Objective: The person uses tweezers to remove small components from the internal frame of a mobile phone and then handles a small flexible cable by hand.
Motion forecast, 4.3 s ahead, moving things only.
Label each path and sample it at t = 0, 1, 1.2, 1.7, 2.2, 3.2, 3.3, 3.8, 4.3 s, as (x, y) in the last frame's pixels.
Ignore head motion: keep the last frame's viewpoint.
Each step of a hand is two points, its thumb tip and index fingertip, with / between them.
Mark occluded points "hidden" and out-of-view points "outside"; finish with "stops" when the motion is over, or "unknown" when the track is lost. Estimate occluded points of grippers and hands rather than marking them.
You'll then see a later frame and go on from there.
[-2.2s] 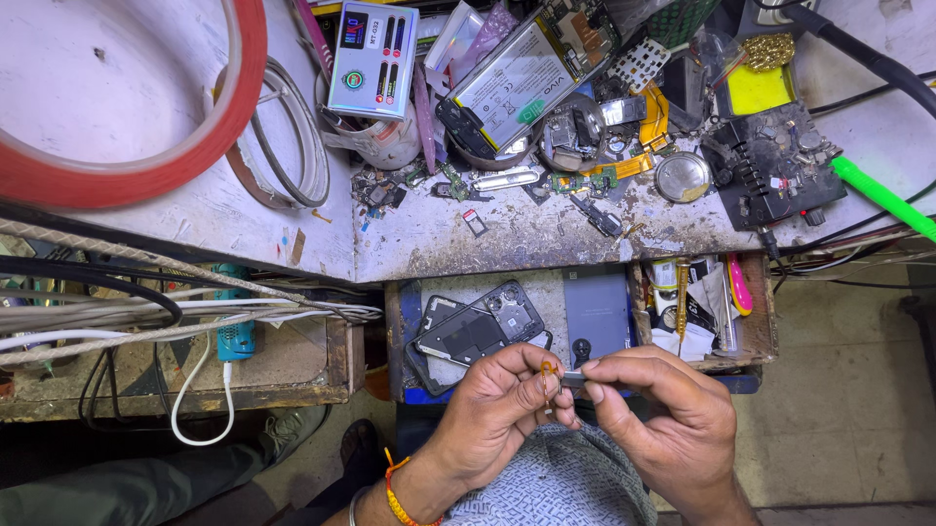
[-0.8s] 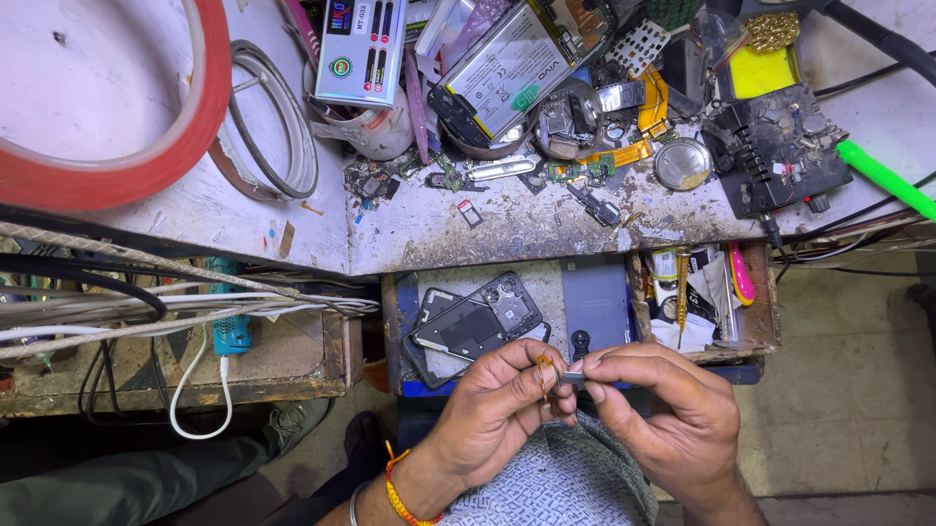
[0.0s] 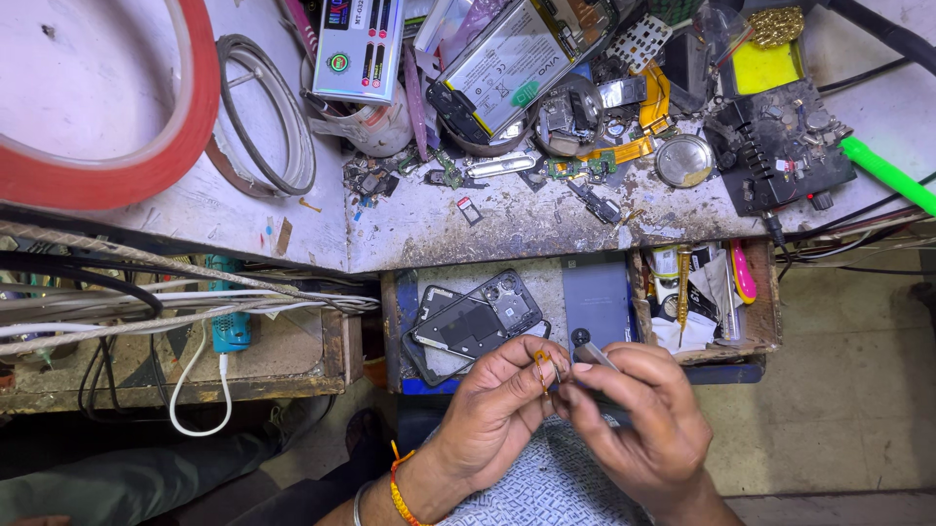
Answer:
thin orange flex cable: (544, 361) (558, 390) (550, 393) hidden hidden (513, 408) (513, 409) hidden hidden
small grey metal blade: (598, 357) (567, 374) (562, 378) (568, 371) (574, 364) (559, 384) (557, 382) stops
left hand: (540, 365)/(558, 364) (552, 416)/(544, 359) (563, 413)/(548, 371) (559, 405)/(550, 383) (541, 392)/(529, 377) (537, 404)/(516, 391) stops
right hand: (577, 383)/(589, 363) (590, 379)/(581, 379) (584, 381)/(573, 382) (575, 388)/(563, 386) (591, 382)/(584, 350) (566, 399)/(572, 371) (565, 398)/(569, 371) (565, 395)/(569, 365) (566, 396)/(571, 363)

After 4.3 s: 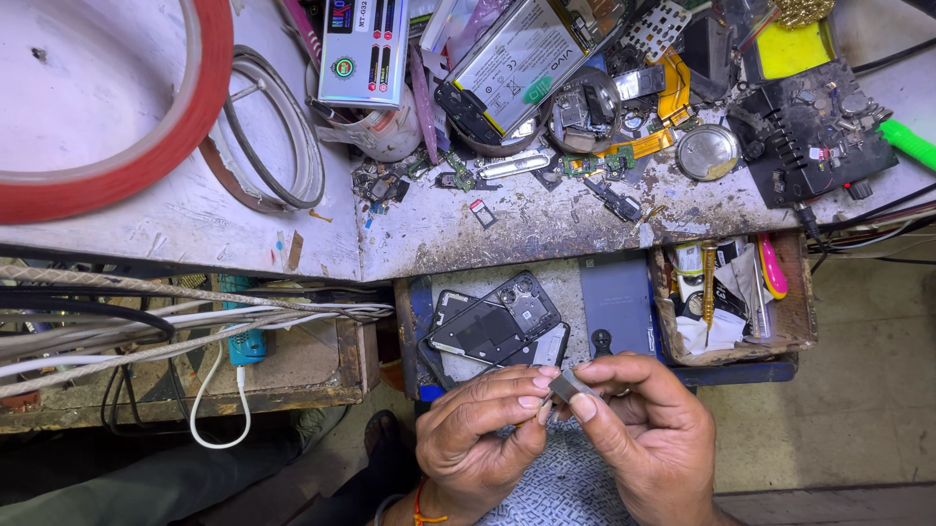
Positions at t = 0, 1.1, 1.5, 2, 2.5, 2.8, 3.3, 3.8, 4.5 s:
thin orange flex cable: hidden hidden hidden (528, 425) (528, 424) (528, 424) (533, 421) (532, 418) (572, 408)
small grey metal blade: (570, 387) (571, 387) (567, 391) (565, 394) (566, 392) (567, 395) (569, 395) (609, 364) (586, 383)
left hand: (551, 412)/(529, 401) (552, 414)/(533, 402) (555, 413)/(536, 401) (556, 415)/(535, 400) (555, 417)/(537, 400) (556, 416)/(537, 402) (561, 413)/(540, 395) (556, 404)/(545, 395) (583, 418)/(569, 385)
right hand: (583, 407)/(588, 373) (584, 406)/(587, 373) (580, 409)/(585, 376) (578, 412)/(584, 381) (578, 413)/(583, 379) (577, 413)/(582, 379) (578, 413)/(584, 379) (625, 393)/(626, 363) (587, 417)/(594, 400)

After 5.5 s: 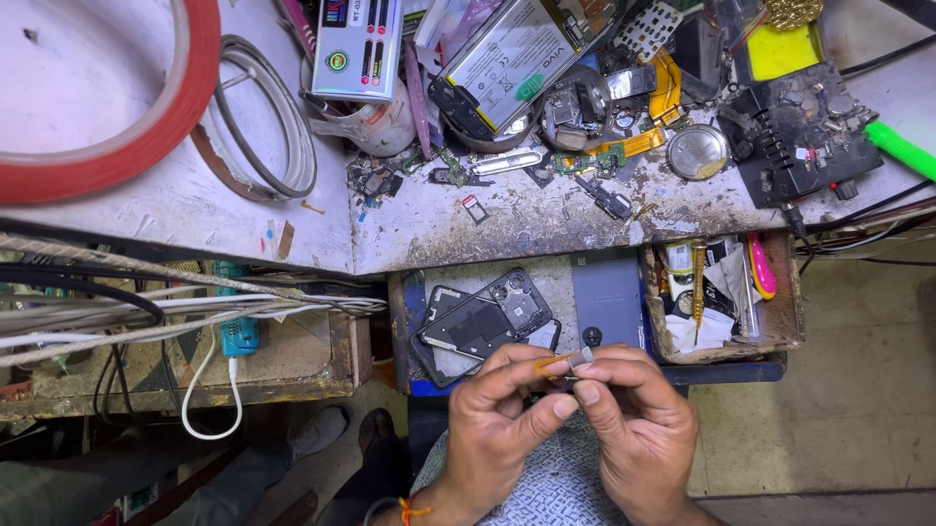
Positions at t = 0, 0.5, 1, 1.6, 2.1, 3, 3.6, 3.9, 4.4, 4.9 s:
thin orange flex cable: (548, 367) (539, 364) (509, 341) (493, 337) (552, 370) (557, 372) (555, 368) (554, 361) (555, 356) (554, 350)
small grey metal blade: (581, 358) (577, 359) (577, 375) (552, 366) (597, 387) (583, 387) (578, 383) (578, 378) (574, 372) (576, 367)
left hand: (567, 407)/(563, 366) (549, 392)/(545, 372) (511, 359)/(509, 343) (512, 362)/(509, 348) (535, 389)/(540, 371) (547, 398)/(549, 376) (548, 393)/(548, 369) (550, 391)/(549, 366) (549, 388)/(547, 363) (547, 385)/(550, 358)
right hand: (582, 388)/(582, 372) (563, 383)/(574, 369) (586, 385)/(605, 359) (554, 373)/(566, 366) (600, 399)/(613, 373) (581, 394)/(593, 371) (578, 391)/(589, 368) (579, 387)/(587, 366) (577, 385)/(586, 364) (582, 380)/(591, 359)

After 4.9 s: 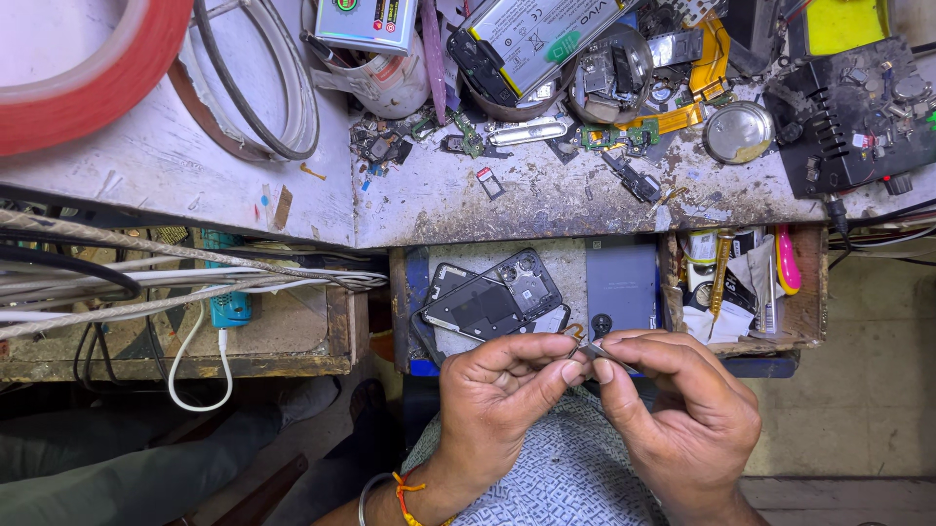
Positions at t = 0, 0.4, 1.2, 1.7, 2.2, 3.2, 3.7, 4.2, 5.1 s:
thin orange flex cable: (575, 333) (576, 332) (577, 329) (580, 332) (582, 341) (584, 366) (585, 380) (586, 406) (613, 381)
small grey metal blade: (598, 354) (601, 350) (593, 353) (593, 352) (590, 357) (651, 365) (648, 348) (606, 350) (681, 373)
left hand: (565, 370)/(570, 342) (565, 369)/(569, 340) (566, 366)/(571, 338) (567, 370)/(571, 339) (571, 369)/(573, 340) (592, 394)/(585, 375) (556, 369)/(554, 365) (582, 390)/(592, 364) (585, 392)/(583, 375)
right hand: (604, 366)/(616, 345) (607, 364)/(618, 342) (598, 366)/(609, 346) (600, 366)/(610, 344) (600, 367)/(608, 346) (597, 391)/(616, 365) (609, 389)/(623, 370) (621, 391)/(605, 387) (675, 375)/(709, 337)

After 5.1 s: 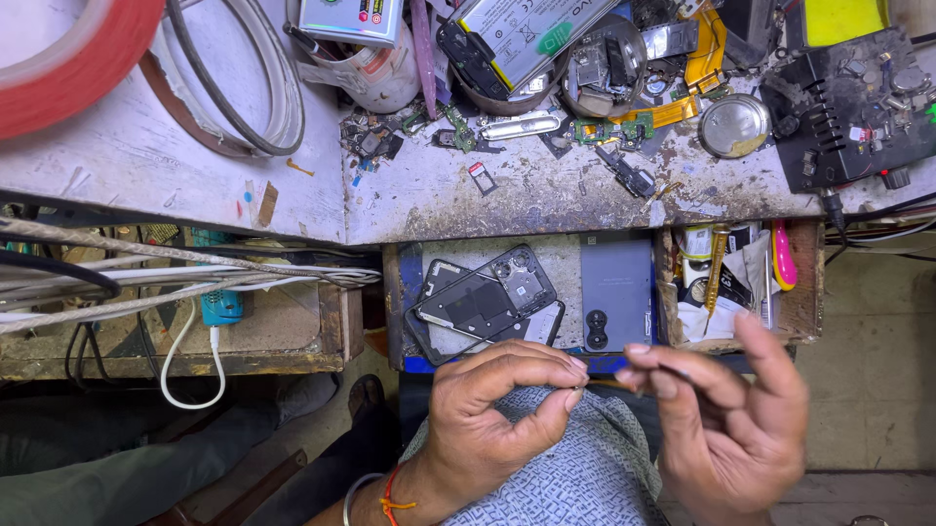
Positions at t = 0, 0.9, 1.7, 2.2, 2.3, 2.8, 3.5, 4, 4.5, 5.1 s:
thin orange flex cable: (603, 383) (594, 355) (506, 256) (456, 201) stops
small grey metal blade: (673, 374) (605, 399) (705, 377) (727, 373) (740, 371) (630, 347) hidden hidden hidden (711, 288)
black phone inner frame: (486, 294) (486, 294) (486, 294) (486, 294) (486, 294) (486, 298) (527, 340) (541, 349) (540, 383) (486, 377)
left hand: (575, 393)/(573, 376) (575, 393)/(572, 375) (486, 299)/(477, 291) (438, 234)/(444, 211) (423, 249)/(424, 230) (489, 366)/(469, 333) (465, 365)/(473, 359) (503, 408)/(502, 391) (520, 413)/(532, 301) (456, 333)/(471, 326)
right hand: (666, 376)/(701, 337) (598, 398)/(610, 377) (695, 377)/(710, 367) (718, 373)/(727, 367) (731, 372)/(740, 366) (645, 365)/(635, 352) (588, 365)/(576, 345) (562, 383)/(562, 377) (563, 402)/(570, 394) (717, 306)/(721, 286)

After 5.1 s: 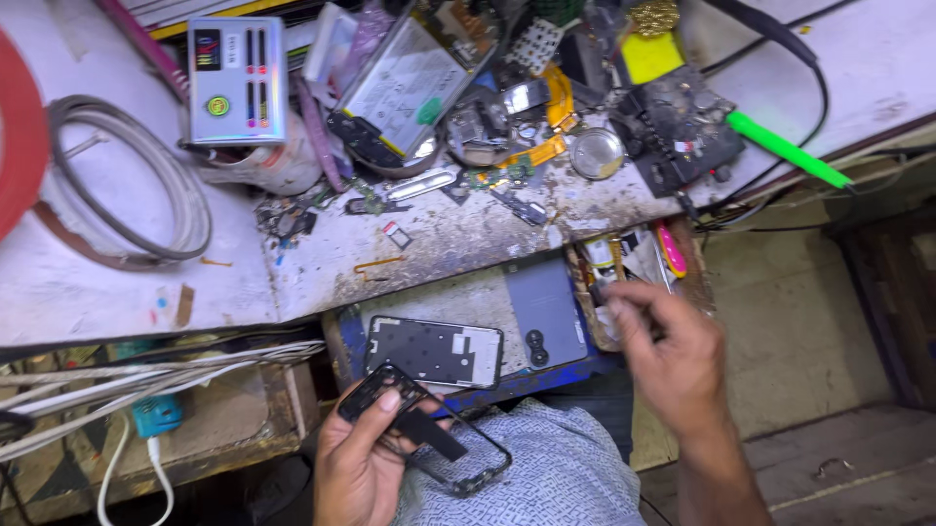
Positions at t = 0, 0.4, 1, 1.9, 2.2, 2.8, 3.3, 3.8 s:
black phone inner frame: (424, 430) (429, 451) (465, 402) (473, 424) stops
small white cloth: (607, 321) (607, 321) (609, 307) (512, 412) stops
left hand: (389, 394)/(403, 383) (393, 433)/(392, 415) (437, 412)/(439, 391) (493, 444)/(482, 419) (493, 437)/(482, 414) stops
right hand: (608, 309)/(607, 291) (652, 276)/(661, 262) (623, 302)/(626, 292) (521, 423)/(525, 401) (523, 428)/(522, 403) (518, 420)/(518, 397) (517, 421)/(521, 399) (518, 427)/(524, 404)

